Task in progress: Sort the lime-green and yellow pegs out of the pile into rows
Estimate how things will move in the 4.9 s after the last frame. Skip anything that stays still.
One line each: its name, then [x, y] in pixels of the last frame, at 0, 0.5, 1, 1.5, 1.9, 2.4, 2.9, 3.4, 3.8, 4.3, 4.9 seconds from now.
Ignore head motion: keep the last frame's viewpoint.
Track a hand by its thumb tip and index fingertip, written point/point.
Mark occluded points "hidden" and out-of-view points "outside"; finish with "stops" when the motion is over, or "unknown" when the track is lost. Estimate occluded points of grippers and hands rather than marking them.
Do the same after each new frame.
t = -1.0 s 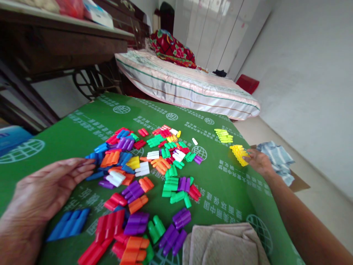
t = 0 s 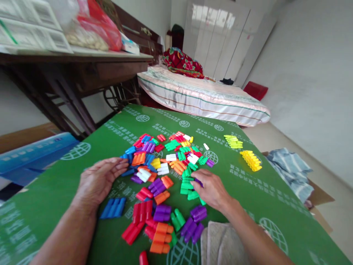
yellow triple peg block: [156, 163] [156, 163] [154, 167] [158, 169] [168, 167] [190, 167] [198, 168] stops
left hand: [120, 162]/[119, 160] [117, 165]/[119, 164] [115, 166]/[118, 165] [116, 163]/[117, 163] [116, 165]/[117, 164] [117, 166]/[118, 164] [128, 161]/[127, 162] [176, 149]/[182, 141] [175, 149]/[179, 145] [178, 149]/[177, 149] [186, 147]/[183, 145]
right hand: [194, 182]/[190, 180] [170, 177]/[168, 178] [156, 172]/[155, 167] [162, 176]/[161, 166] [166, 174]/[169, 165] [189, 172]/[191, 163] [198, 172]/[200, 166] stops

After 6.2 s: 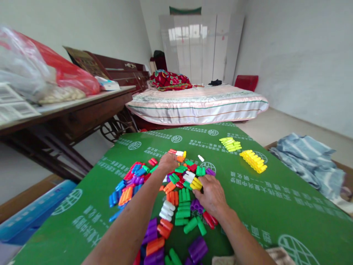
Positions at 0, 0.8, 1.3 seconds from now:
small yellow peg: hidden [180, 160] [187, 182]
left hand: [176, 165]/[176, 164] [181, 165]/[179, 165] [195, 184]/[191, 186]
right hand: [196, 190]/[197, 184] [190, 188]/[197, 186] [193, 181]/[192, 182]

